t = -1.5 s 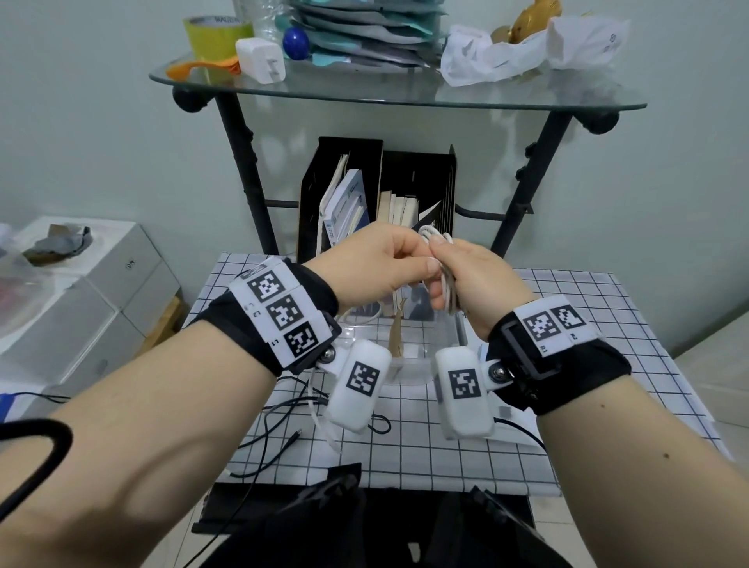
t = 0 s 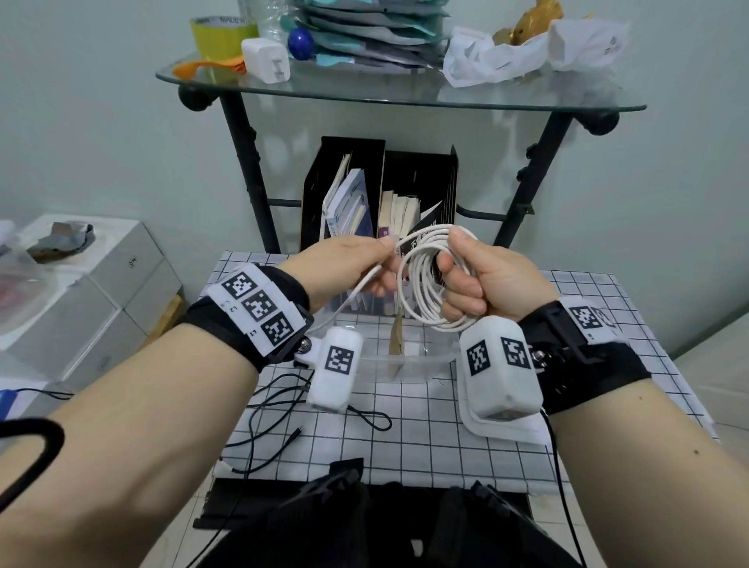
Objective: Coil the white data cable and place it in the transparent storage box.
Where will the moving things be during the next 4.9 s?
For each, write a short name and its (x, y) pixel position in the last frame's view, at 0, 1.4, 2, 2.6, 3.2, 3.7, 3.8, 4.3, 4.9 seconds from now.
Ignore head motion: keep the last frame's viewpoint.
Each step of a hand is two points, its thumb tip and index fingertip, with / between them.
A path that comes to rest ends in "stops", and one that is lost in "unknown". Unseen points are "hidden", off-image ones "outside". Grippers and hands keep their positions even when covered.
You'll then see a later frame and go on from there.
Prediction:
white data cable: (433, 278) (428, 279) (431, 264) (437, 263) (426, 264) (424, 265) (422, 263) (414, 268) (416, 270)
left hand: (393, 241)/(403, 275) (399, 270)/(404, 260) (418, 245)/(423, 269) (409, 243)/(417, 272) (406, 253)/(416, 248) (409, 260)/(418, 253) (410, 258)/(420, 252) (423, 270)/(431, 256) (414, 290)/(424, 286)
right hand: (453, 230)/(446, 266) (428, 240)/(446, 271) (454, 215)/(441, 250) (450, 227)/(459, 245) (443, 223)/(441, 241) (433, 231)/(435, 247) (429, 233)/(424, 246) (417, 241)/(402, 241) (416, 240)/(409, 246)

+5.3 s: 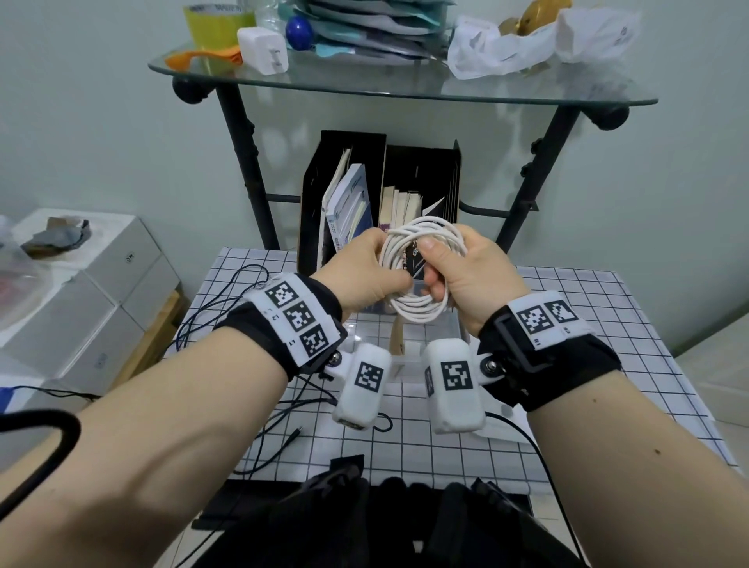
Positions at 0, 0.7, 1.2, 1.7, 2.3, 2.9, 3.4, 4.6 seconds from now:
white data cable: (421, 268) (420, 265) (418, 274) (429, 271) (442, 264) (436, 257) (442, 257) (453, 243)
left hand: (414, 288)/(411, 254) (402, 281)/(393, 260) (401, 293)/(408, 269) (411, 288)/(402, 269) (404, 265)/(400, 256) (425, 275)/(398, 254) (406, 268)/(400, 272) (401, 260)/(409, 260)
right hand: (422, 239)/(421, 243) (416, 237)/(418, 240) (412, 251)/(420, 257) (433, 244)/(434, 246) (451, 238)/(437, 231) (445, 230)/(441, 226) (445, 230)/(445, 227) (475, 214)/(474, 225)

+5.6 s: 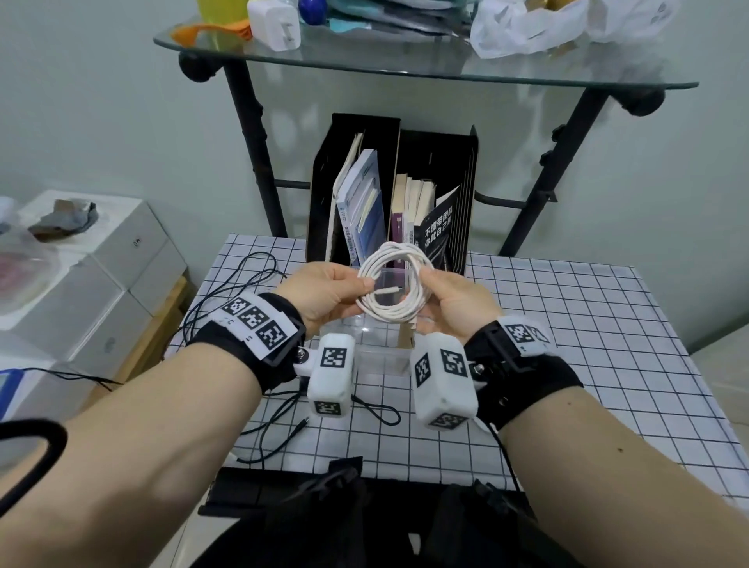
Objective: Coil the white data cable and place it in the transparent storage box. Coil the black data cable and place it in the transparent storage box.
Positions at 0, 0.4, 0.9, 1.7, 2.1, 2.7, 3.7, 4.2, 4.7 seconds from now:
white data cable: (393, 282) (361, 291) (377, 314) (380, 321) (381, 325) (382, 323) (344, 328) stops
black data cable: (234, 293) (234, 293) (234, 293) (234, 293) (234, 293) (234, 293) (234, 293) (234, 293) (218, 351)
left hand: (371, 286)/(374, 289) (347, 293)/(340, 301) (356, 309)/(351, 307) (361, 322)/(355, 313) (370, 321)/(363, 322) (372, 301)/(371, 307) (230, 369)/(242, 369) (201, 397)/(201, 402) (186, 411)/(189, 403)
right hand: (416, 271)/(401, 278) (430, 291)/(414, 305) (434, 280)/(410, 302) (432, 280)/(408, 301) (429, 278)/(405, 300) (430, 278)/(404, 299) (379, 276)/(349, 298) (364, 293)/(334, 315) (351, 300)/(320, 323)

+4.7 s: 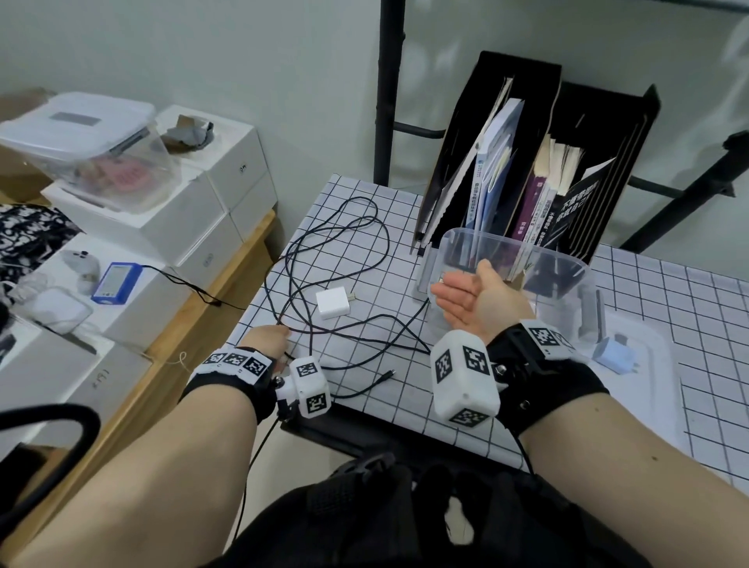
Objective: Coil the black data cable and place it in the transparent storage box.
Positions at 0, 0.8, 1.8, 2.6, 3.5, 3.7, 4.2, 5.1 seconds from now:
black data cable: (331, 287) (333, 295) (339, 291) (343, 288) (379, 282) (401, 269) (543, 238) (599, 286)
left hand: (287, 336)/(286, 329) (285, 347)/(302, 348) (309, 342)/(321, 334) (322, 336)/(314, 339) (352, 191)/(329, 176) (384, 191)/(390, 189) (505, 273)/(497, 272) (644, 291)/(627, 299)
right hand: (480, 263)/(438, 281) (459, 261)/(421, 279) (466, 257)/(425, 274) (469, 250)/(428, 267) (418, 239)/(400, 264) (455, 236)/(447, 244) outside/(729, 216) (648, 254)/(636, 225)

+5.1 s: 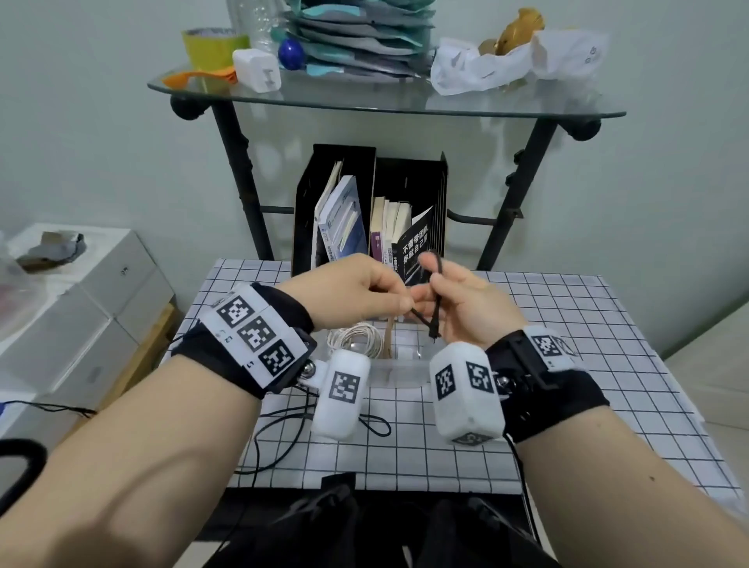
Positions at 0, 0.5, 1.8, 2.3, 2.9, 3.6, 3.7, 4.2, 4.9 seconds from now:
black data cable: (431, 308) (402, 305) (393, 295) (390, 310) (443, 245) (468, 254) (467, 261) (433, 287) (399, 303)
left hand: (416, 309)/(413, 317) (403, 269)/(401, 268) (376, 239)/(382, 260) (391, 251)/(384, 270) (369, 271)/(383, 284) (394, 300)/(398, 307) (401, 303)/(404, 310) (415, 277)/(412, 291) (391, 257)/(397, 274)
right hand: (430, 279)/(418, 260) (411, 268)/(391, 297) (411, 261)/(412, 290) (398, 267)/(384, 290) (488, 227)/(483, 236) (504, 228)/(492, 219) (499, 229)/(487, 220) (433, 259)/(414, 263) (417, 256)/(414, 289)

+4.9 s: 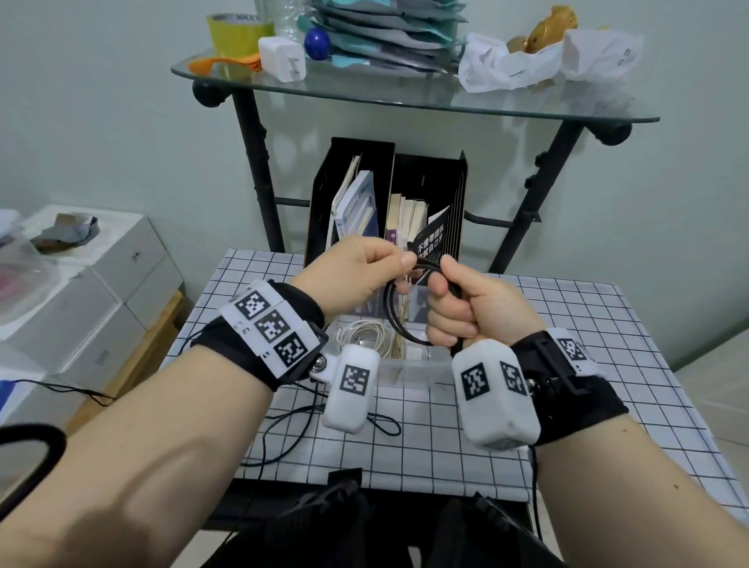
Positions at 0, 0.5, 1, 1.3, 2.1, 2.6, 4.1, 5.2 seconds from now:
black data cable: (419, 305) (415, 291) (488, 241) (494, 243) (485, 237) (482, 253) (412, 314) (517, 243)
left hand: (413, 257)/(417, 274) (402, 244)/(410, 273) (378, 279)/(387, 286) (390, 298)/(389, 301) (388, 302)/(386, 311) (430, 325)/(437, 321) (418, 260)/(411, 283) (397, 312)/(401, 321)
right hand: (440, 258)/(437, 291) (441, 257)/(439, 274) (524, 230)/(530, 235) (535, 234)/(537, 234) (518, 226)/(523, 225) (532, 229)/(531, 222) (424, 271)/(425, 296) (556, 238)/(562, 247)

